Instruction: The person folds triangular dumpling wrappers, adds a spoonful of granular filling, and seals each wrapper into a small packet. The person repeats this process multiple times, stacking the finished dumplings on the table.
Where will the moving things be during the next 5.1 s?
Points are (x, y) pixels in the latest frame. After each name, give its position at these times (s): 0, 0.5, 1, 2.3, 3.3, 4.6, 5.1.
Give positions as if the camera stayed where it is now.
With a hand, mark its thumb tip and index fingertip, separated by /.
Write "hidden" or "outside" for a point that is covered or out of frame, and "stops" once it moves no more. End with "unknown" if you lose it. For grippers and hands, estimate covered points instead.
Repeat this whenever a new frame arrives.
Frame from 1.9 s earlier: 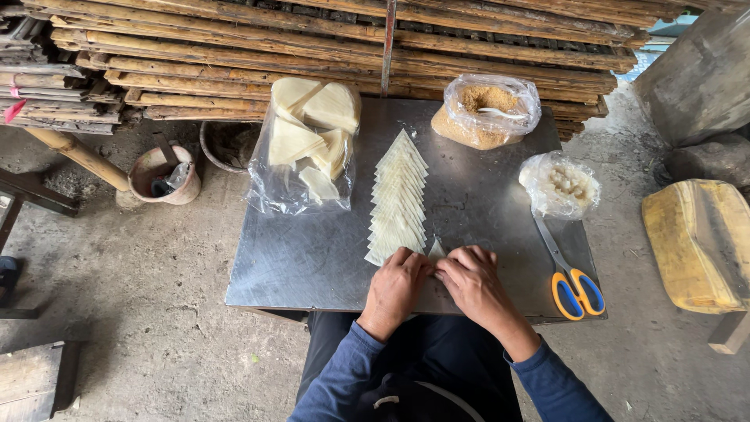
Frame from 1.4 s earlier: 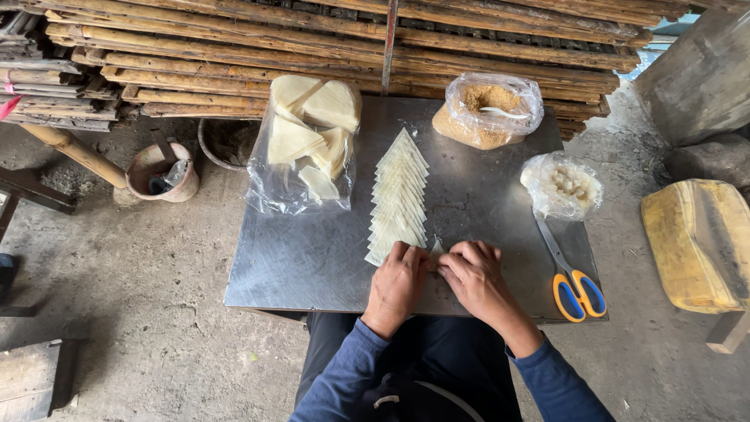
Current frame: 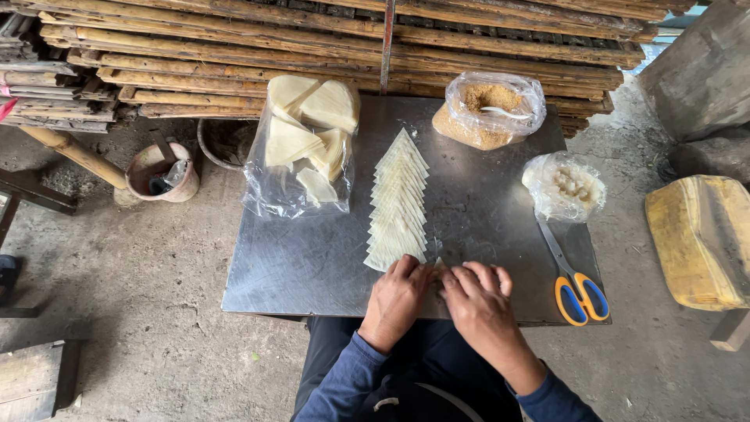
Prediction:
pale triangular dumpling wrapper: (437, 270) (430, 257) (432, 259) hidden hidden hidden hidden
pale triangular dumpling wrapper: hidden hidden hidden (398, 253) (392, 238) (487, 213) (427, 260)
left hand: (428, 280)/(429, 268) (402, 259)/(405, 246) (402, 259)/(405, 248) (373, 261)/(362, 256) (366, 258)/(359, 258) (388, 251)/(387, 239) (383, 240)/(392, 222)
right hand: (443, 293)/(444, 271) (418, 281)/(438, 232) (419, 281)/(443, 235) (414, 327)/(418, 311) (384, 276)/(383, 258) (493, 207)/(493, 201) (420, 287)/(419, 277)

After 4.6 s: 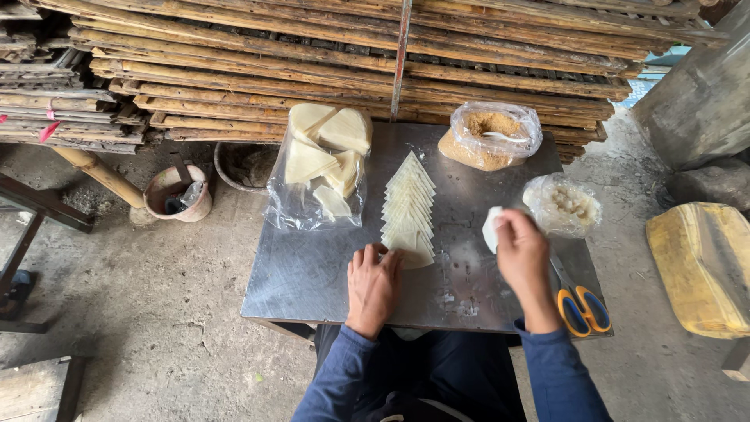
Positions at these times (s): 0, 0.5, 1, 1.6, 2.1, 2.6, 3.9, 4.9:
pale triangular dumpling wrapper: (492, 229) (436, 270) (438, 270) (432, 279) (433, 286) stops
left hand: (400, 262)/(399, 250) (395, 252)/(403, 235) (392, 249)/(383, 229) (416, 285)/(405, 272) (414, 290)/(405, 279) (415, 293)/(407, 282) stops
right hand: (497, 222)/(497, 217) (430, 296)/(429, 286) (430, 297)/(429, 285) (439, 299)/(441, 288) (513, 166)/(527, 138) (517, 140)/(516, 131) (538, 137)/(532, 138) (531, 136)/(524, 136)

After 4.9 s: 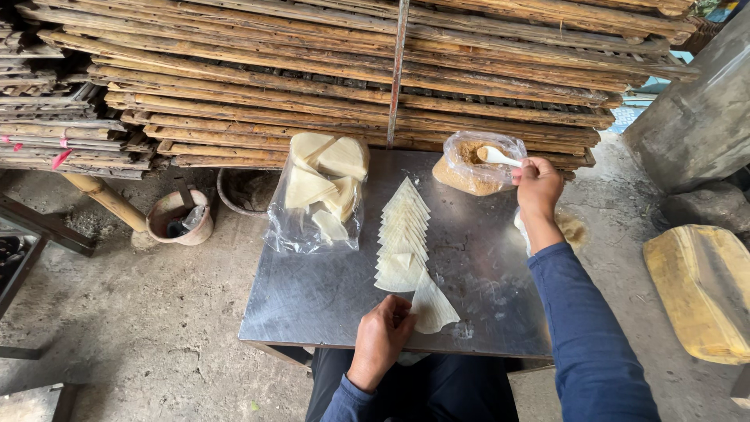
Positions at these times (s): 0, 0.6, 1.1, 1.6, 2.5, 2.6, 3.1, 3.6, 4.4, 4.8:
white plastic spoon: (503, 158) (485, 226) (448, 305) (439, 307) (495, 229) (514, 179) (492, 163) stops
left hand: (414, 317)/(406, 306) (411, 316)/(403, 305) (405, 313)/(397, 303) (405, 313)/(397, 303) (406, 311)/(398, 303) (406, 311)/(399, 303) (404, 309)/(401, 300) (416, 316)/(409, 305) (418, 320)/(417, 309) (422, 325)/(422, 312)
right hand: (526, 160)/(520, 161) (518, 234)/(512, 230) (482, 308)/(475, 299) (474, 328)/(464, 313) (531, 253)/(529, 245) (545, 204)/(542, 195) (478, 259)/(476, 248) (452, 326)/(449, 316) (442, 315)/(443, 305) (435, 323)/(432, 310)

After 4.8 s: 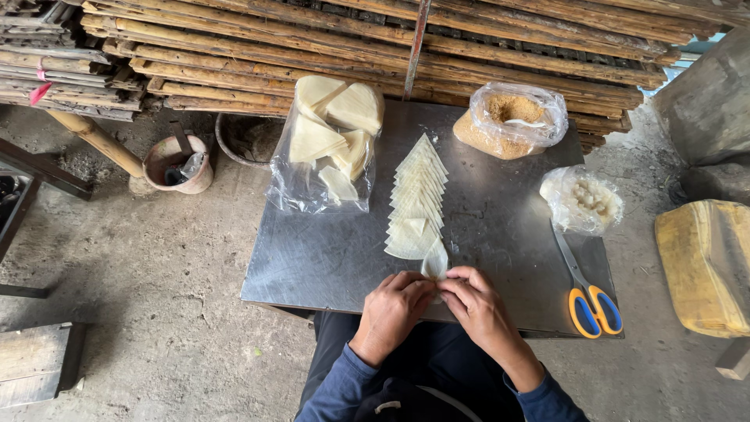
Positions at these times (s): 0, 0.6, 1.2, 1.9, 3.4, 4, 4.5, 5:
left hand: (431, 298)/(431, 285) (427, 293)/(430, 281) (431, 277)/(434, 268) (427, 269)/(424, 263) (429, 272)/(426, 266) (427, 267)/(423, 259) (431, 268)/(423, 260) (430, 288)/(425, 281)
right hand: (444, 296)/(442, 283) (443, 300)/(442, 284) (448, 276)/(446, 270) (440, 284)/(437, 273) (436, 276)/(438, 268) (436, 276)/(438, 262) (439, 271)/(440, 257) (441, 299)/(442, 285)

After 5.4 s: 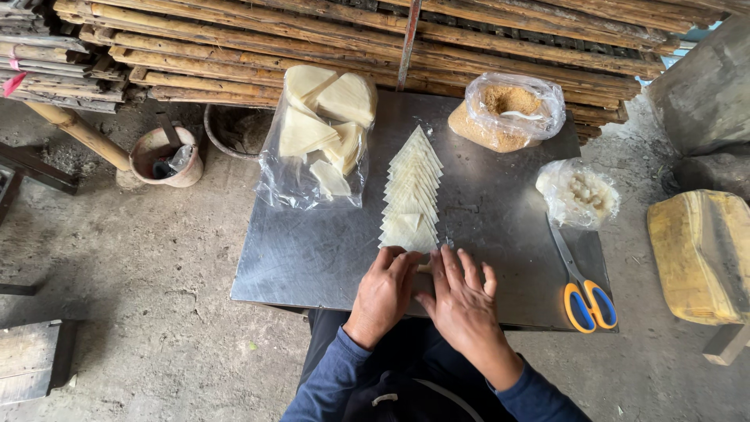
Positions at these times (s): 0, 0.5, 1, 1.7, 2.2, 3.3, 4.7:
pale triangular dumpling wrapper: (424, 268) (426, 274) (433, 260) (441, 280) hidden hidden hidden
left hand: (413, 269)/(419, 254) (406, 266)/(412, 252) (414, 269)/(416, 253) (409, 265)/(412, 249) (403, 223)/(397, 204) (389, 223)/(392, 211) (384, 222)/(385, 209)
right hand: (418, 296)/(438, 253) (410, 322)/(442, 260) (449, 274)/(461, 235) (455, 287)/(450, 276) (439, 303)/(441, 295) (414, 227)/(409, 209) (407, 258)/(407, 256)

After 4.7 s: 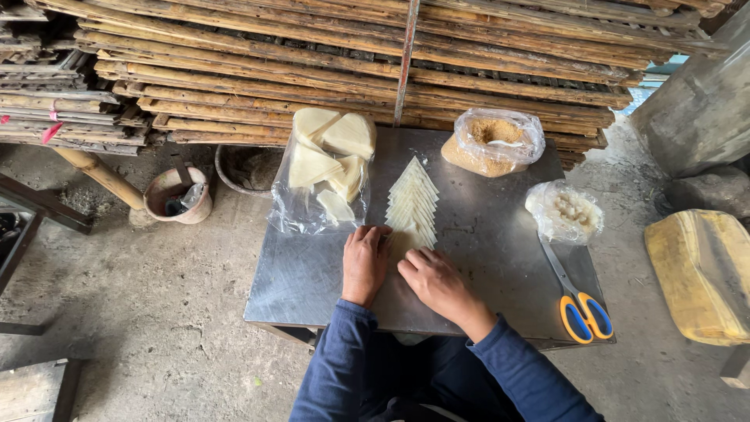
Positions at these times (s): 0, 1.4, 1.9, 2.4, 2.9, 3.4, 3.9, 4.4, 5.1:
pale triangular dumpling wrapper: (404, 245) (433, 288) (437, 297) (434, 299) (433, 297) stops
white plastic spoon: (504, 143) (504, 143) (504, 143) (510, 144) (522, 138) (456, 289) (446, 301) (445, 297) (517, 135)
left hand: (387, 242)/(387, 230) (417, 298)/(407, 281) (415, 303)/(413, 290) (412, 299)/(407, 286) (412, 301)/(405, 289) (412, 299)/(405, 288) (411, 297)/(404, 290) (412, 297)/(405, 289) (421, 295)/(417, 286)
right hand: (409, 274)/(409, 272) (425, 323)/(430, 314) (511, 152)/(525, 132) (525, 142)/(521, 142) (546, 142)/(543, 142) (482, 288)/(472, 285) (470, 322)/(465, 308) (472, 319)/(466, 307) (529, 134)/(533, 114)

